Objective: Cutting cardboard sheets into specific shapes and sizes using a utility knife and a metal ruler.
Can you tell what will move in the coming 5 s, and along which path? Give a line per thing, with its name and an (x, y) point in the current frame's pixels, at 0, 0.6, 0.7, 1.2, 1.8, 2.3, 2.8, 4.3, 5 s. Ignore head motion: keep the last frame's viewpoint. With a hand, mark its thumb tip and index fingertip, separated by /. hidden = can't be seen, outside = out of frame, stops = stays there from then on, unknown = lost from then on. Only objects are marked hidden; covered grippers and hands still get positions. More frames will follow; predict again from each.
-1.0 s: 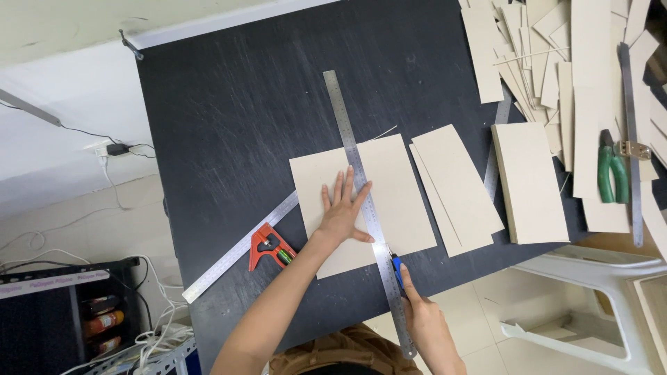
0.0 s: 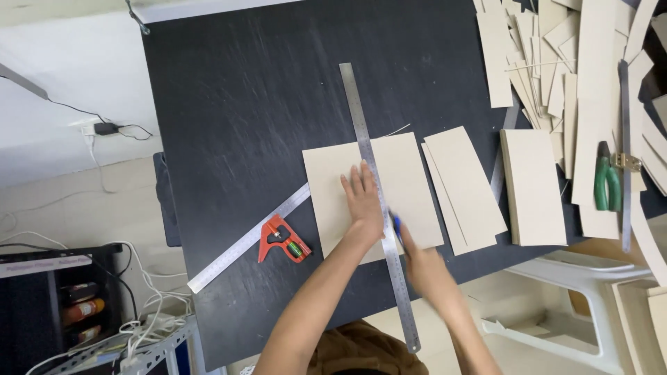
blue utility knife: (396, 225) (381, 154) (381, 157) (427, 273) (388, 186) (418, 284) (398, 291) (380, 257) (383, 258)
long steel ruler: (379, 206) (383, 215) (383, 214) (382, 212) (383, 216) (381, 202) (356, 204) stops
combination square with orange head: (271, 233) (271, 233) (271, 233) (271, 233) (271, 233) (276, 229) (249, 202) stops
left hand: (379, 234)/(372, 176) (375, 234)/(374, 175) (375, 236)/(373, 177) (382, 241)/(374, 174) (380, 242)/(373, 174) (313, 204)/(302, 183) (276, 164)/(261, 141) (360, 241)/(348, 176) (359, 244)/(347, 177)
right hand: (407, 256)/(398, 225) (385, 172)/(382, 150) (383, 180)/(377, 155) (440, 287)/(424, 260) (399, 204)/(389, 179) (404, 318)/(414, 311) (386, 325)/(396, 318) (386, 291)/(387, 257) (393, 286)/(389, 254)

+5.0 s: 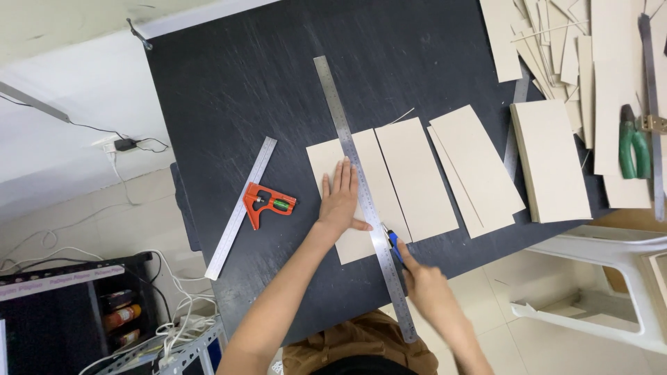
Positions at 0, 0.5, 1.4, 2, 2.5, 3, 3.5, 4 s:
blue utility knife: (394, 245) (355, 147) (359, 144) (406, 284) (357, 145) (410, 255) (448, 233) (374, 213)
long steel ruler: (365, 198) (364, 202) (366, 206) (366, 205) (367, 210) (369, 208) (382, 159) (336, 132)
beige cardboard sheet: (357, 196) (357, 196) (357, 196) (357, 196) (357, 196) (342, 224) (339, 230) (324, 233)
left hand: (370, 233)/(353, 168) (367, 231)/(354, 170) (368, 231)/(354, 168) (367, 233)/(355, 167) (369, 231)/(354, 168) (372, 224)/(337, 174) (319, 220)/(314, 210) (282, 229)/(273, 212)
right hand: (407, 272)/(401, 241) (362, 169)/(357, 144) (365, 165)/(362, 141) (421, 311)/(409, 275) (363, 165)/(356, 142) (400, 289)/(416, 278) (426, 271)/(436, 261) (370, 242)/(377, 222)

